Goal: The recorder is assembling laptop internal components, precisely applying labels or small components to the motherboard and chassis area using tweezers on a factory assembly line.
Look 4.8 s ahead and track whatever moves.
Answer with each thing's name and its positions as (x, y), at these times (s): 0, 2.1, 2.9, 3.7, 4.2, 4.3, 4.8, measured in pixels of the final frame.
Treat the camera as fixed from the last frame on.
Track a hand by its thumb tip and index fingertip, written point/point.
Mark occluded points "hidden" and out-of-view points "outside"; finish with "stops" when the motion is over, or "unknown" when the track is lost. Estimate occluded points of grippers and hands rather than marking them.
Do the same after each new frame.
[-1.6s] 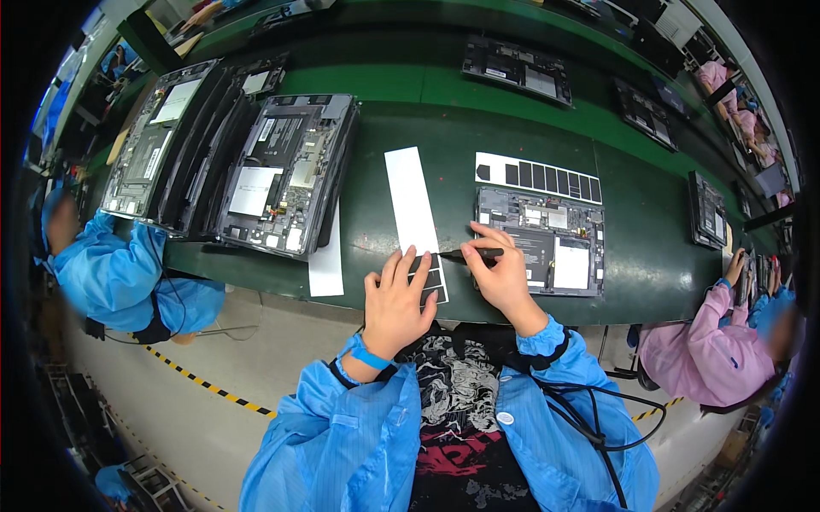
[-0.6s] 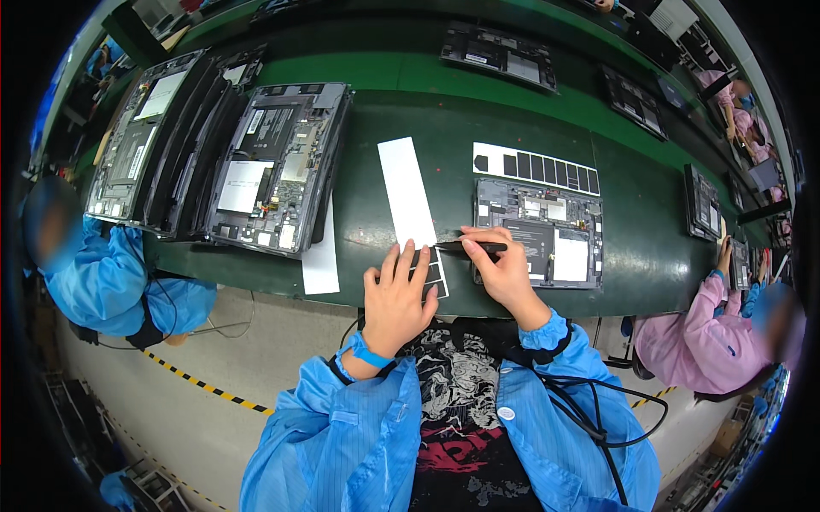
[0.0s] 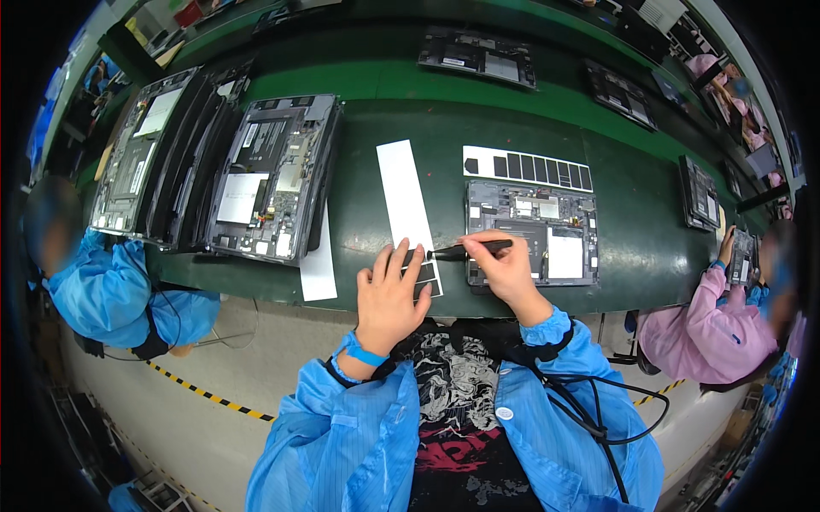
black tweezers: (469, 250) (512, 235) (449, 236) (597, 212) (590, 212) stops
left hand: (424, 287)/(418, 248) (436, 273)/(424, 237) (424, 277)/(408, 243) (541, 277)/(543, 240) (559, 276)/(567, 246) (559, 277)/(567, 247) (563, 275)/(571, 241)
right hand: (468, 244)/(462, 238) (511, 221)/(504, 219) (443, 232)/(444, 230) (600, 204)/(591, 202) (592, 205)/(584, 206) stops

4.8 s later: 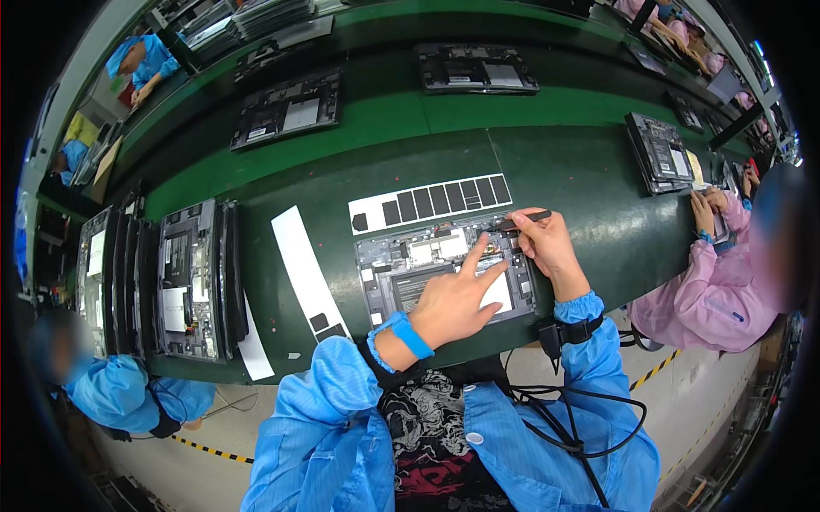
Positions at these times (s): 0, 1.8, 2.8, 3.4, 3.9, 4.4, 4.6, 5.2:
black tweezers: (520, 221) hidden hidden hidden hidden hidden hidden (446, 183)
open laptop chassis: (445, 273) (518, 216) (315, 126) (212, 140) stops
open laptop chassis: (286, 110) (272, 117) (215, 101) (382, 248) (451, 275) (447, 291) stops
left hand: (495, 306)/(499, 265) (311, 131)/(308, 127) (259, 106)/(264, 102) (466, 326)/(460, 294) (402, 345)/(370, 297) (405, 292)/(384, 256) (417, 227)/(398, 199) unknown
right hand: (515, 213)/(509, 216) (591, 250)/(597, 231) (360, 86)/(368, 76) (480, 272)/(504, 226) (532, 270)/(539, 250) (555, 211)/(537, 209) (464, 175)/(447, 188) (429, 181)/(434, 183)

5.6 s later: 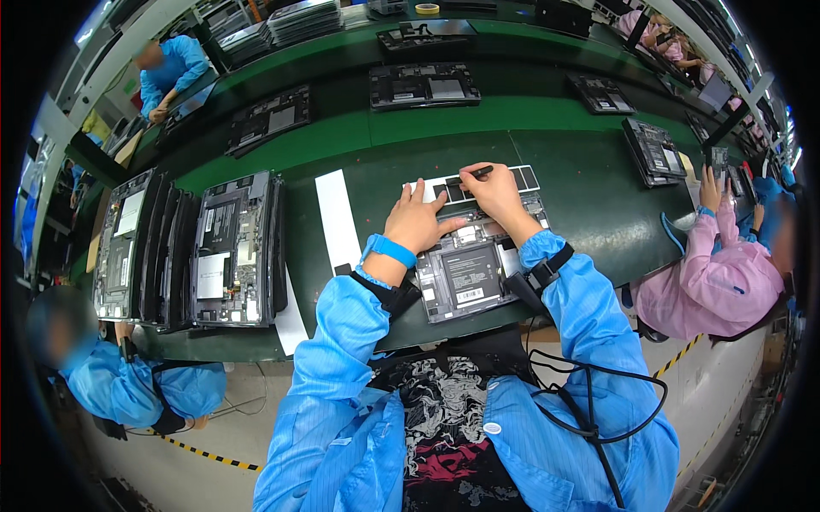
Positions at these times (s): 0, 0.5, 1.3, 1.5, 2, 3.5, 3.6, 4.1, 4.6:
black tweezers: (475, 175) (530, 183) (524, 204) (522, 206) (517, 207) (401, 271) (400, 271) (496, 234) (494, 226)
left hand: (462, 223)/(443, 194) (458, 219)/(443, 196) (478, 219)/(467, 225) (481, 218)/(466, 226) (478, 216)/(463, 226) (382, 310)/(359, 285) (382, 309)/(360, 285) (382, 308)/(366, 286) (467, 307)/(469, 283)
right hand: (463, 175)/(464, 174) (515, 178)/(511, 179) (516, 203)/(512, 202) (514, 205)/(510, 204) (511, 207)/(507, 206) (387, 276)/(390, 273) (387, 276)/(389, 272) (477, 235)/(471, 230) (490, 223)/(482, 216)

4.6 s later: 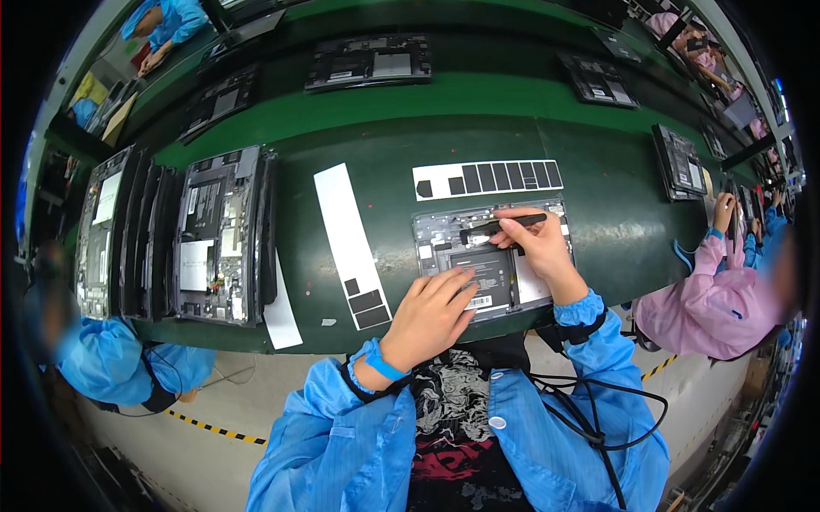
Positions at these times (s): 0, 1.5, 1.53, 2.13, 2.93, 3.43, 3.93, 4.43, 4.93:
black tweezers: (509, 224) (392, 270) (392, 269) (390, 270) (573, 215) (562, 213) (564, 211) (583, 192) hidden
open laptop chassis: (493, 259) (493, 259) (493, 259) (493, 259) (493, 259) (493, 259) (493, 259) (493, 259) (505, 243)
left hand: (470, 312)/(476, 286) (376, 311)/(348, 283) (379, 310)/(350, 283) (381, 309)/(351, 281) (503, 303)/(505, 262) (538, 301)/(547, 262) (543, 297)/(551, 254) (544, 297)/(543, 244) (446, 321)/(429, 274)
right hand: (505, 221)/(496, 212) (384, 273)/(389, 262) (380, 273)/(385, 265) (374, 273)/(380, 267) (573, 207)/(563, 206) (561, 205)/(553, 205) (559, 207)/(552, 205) (590, 189)/(578, 182) (580, 241)/(580, 223)

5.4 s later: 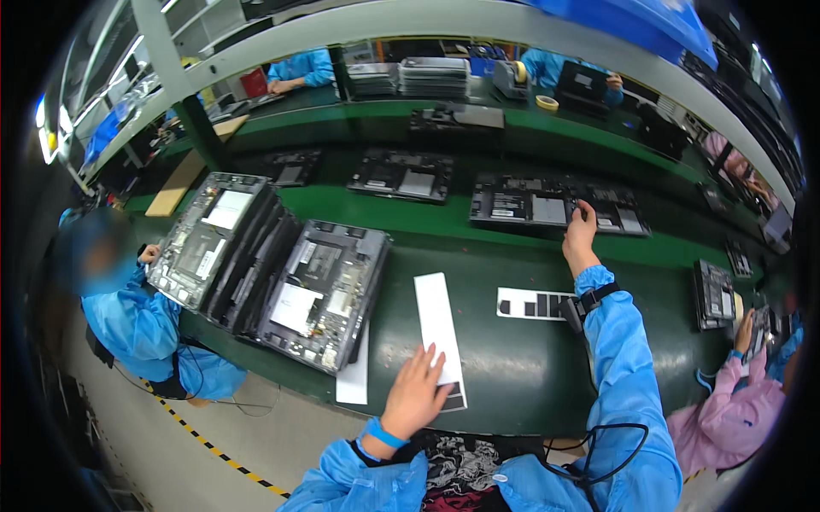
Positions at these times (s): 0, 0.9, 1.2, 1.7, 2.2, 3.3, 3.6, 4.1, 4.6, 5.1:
black tweezers: hidden hidden hidden hidden (613, 361) (554, 296) (560, 297) (595, 322) (590, 324) (582, 326)
open laptop chassis: (528, 205) (484, 200) stops
open laptop chassis: (401, 175) (378, 173) (379, 159) (550, 314) (543, 367) stops
left hand: (452, 384)/(445, 353) (458, 383)/(449, 353) (457, 386)/(450, 355) (461, 384)/(440, 338) (489, 392)/(473, 366) (531, 332)/(521, 304) (532, 332)/(522, 305) (541, 329)/(530, 324) (541, 328)/(533, 331) (545, 327)/(530, 332)
right hand: (579, 207)/(583, 198) (425, 174)/(436, 166) (426, 142)/(435, 134) (629, 325)/(633, 307) (606, 365)/(611, 353) (545, 294)/(545, 290) (550, 293)/(548, 284) (586, 317)/(582, 315) (581, 320)/(578, 319) (576, 323)/(574, 322)

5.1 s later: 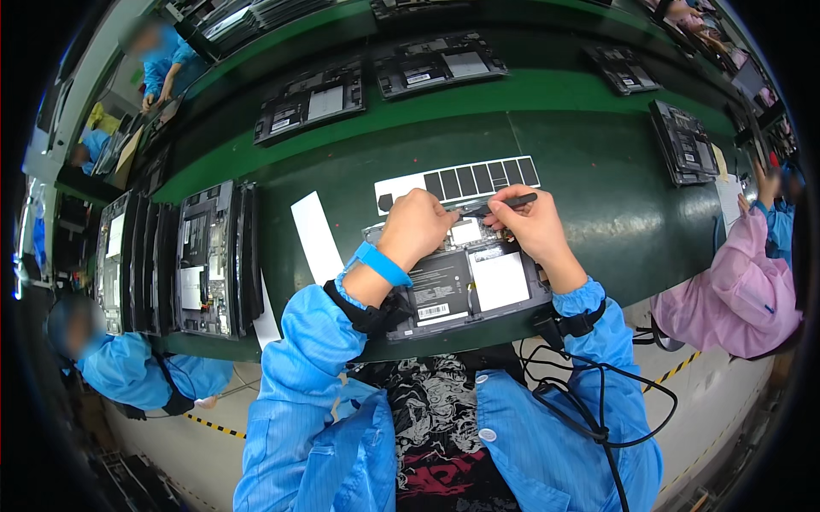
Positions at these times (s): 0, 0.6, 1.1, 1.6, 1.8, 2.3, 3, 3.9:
black tweezers: (502, 205) (513, 203) (542, 263) (364, 290) (371, 286) (368, 289) (473, 218) (466, 226)
left hand: (456, 216)/(439, 226) (455, 217)/(429, 230) (345, 310)/(336, 309) (363, 324)/(332, 288) (364, 324)/(334, 287) unknown
right hand: (491, 203)/(491, 202) (497, 198)/(494, 196) (533, 257)/(528, 253) (352, 296)/(358, 292) (356, 291)/(362, 288) (356, 291)/(361, 289) (465, 215)/(460, 210) (458, 223)/(453, 217)

